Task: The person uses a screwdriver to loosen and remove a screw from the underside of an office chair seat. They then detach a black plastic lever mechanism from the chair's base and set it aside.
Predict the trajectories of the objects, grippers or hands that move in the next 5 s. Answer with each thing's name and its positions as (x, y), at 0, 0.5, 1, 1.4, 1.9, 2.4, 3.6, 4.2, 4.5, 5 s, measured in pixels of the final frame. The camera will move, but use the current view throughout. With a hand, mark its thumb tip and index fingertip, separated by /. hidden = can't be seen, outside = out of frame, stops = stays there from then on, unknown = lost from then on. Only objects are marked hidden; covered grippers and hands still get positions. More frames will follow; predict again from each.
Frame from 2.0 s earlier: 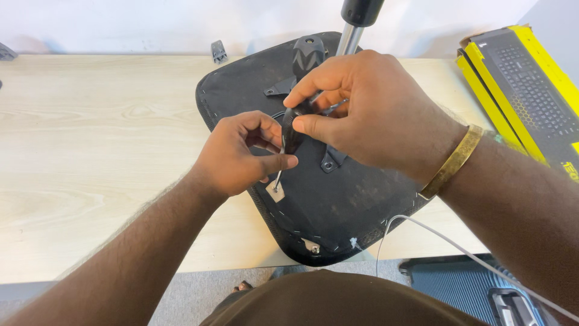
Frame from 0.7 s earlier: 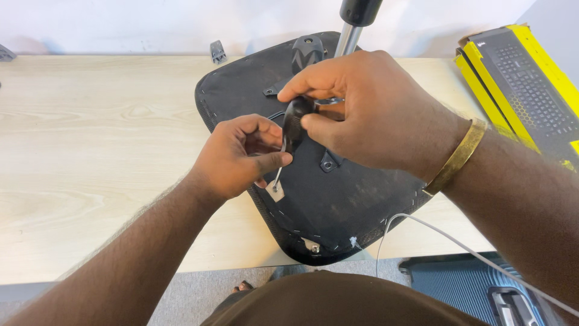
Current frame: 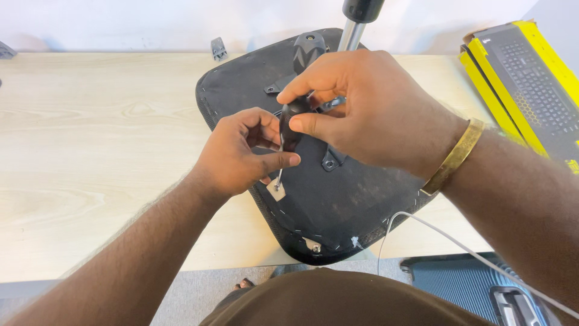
left hand: (294, 162)/(283, 140) (291, 160)/(281, 141) (289, 157)/(277, 142) (286, 162)/(276, 143) (284, 161)/(276, 142) (288, 159)/(278, 144) (295, 162)/(280, 141) (291, 162)/(279, 139) (285, 161)/(281, 136) (282, 160)/(280, 140)
right hand: (298, 125)/(286, 102) (304, 127)/(291, 96) (302, 124)/(290, 97) (298, 126)/(285, 93) (300, 126)/(288, 104) (302, 125)/(289, 89) (297, 122)/(302, 90) (300, 122)/(299, 93) (313, 118)/(301, 89) (308, 121)/(298, 91)

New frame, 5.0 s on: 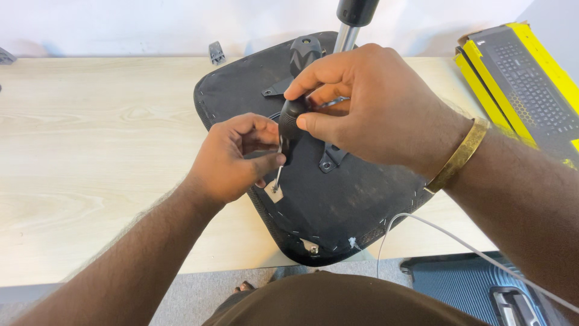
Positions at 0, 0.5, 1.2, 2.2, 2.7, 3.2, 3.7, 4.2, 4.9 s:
black-handled screwdriver: (286, 142) (287, 144) (288, 142) (282, 149) (341, 139) (364, 185) (347, 183) stops
left hand: (281, 163)/(278, 143) (282, 161)/(282, 141) (287, 164)/(278, 146) (288, 160)/(284, 140) (270, 181)/(267, 172) (270, 195)/(275, 185) (281, 202)/(281, 178) (279, 190)/(276, 187) (294, 168)/(292, 163)
right hand: (306, 124)/(296, 95) (307, 123)/(295, 101) (301, 127)/(289, 92) (291, 140)/(295, 100) (360, 112)/(367, 91) (391, 193)/(396, 179) (371, 201)/(377, 182) stops

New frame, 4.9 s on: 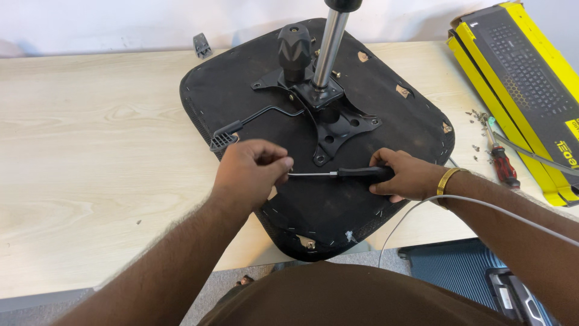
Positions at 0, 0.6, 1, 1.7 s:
small metal screw: hidden (326, 167) (330, 154) (358, 96)
left hand: (289, 161)/(287, 156) (323, 164)/(322, 166) (325, 151)/(325, 153) (297, 185)/(297, 181)
right hand: (369, 191)/(371, 172) (359, 184)/(367, 148) (336, 154)/(331, 150) (382, 102)/(384, 97)

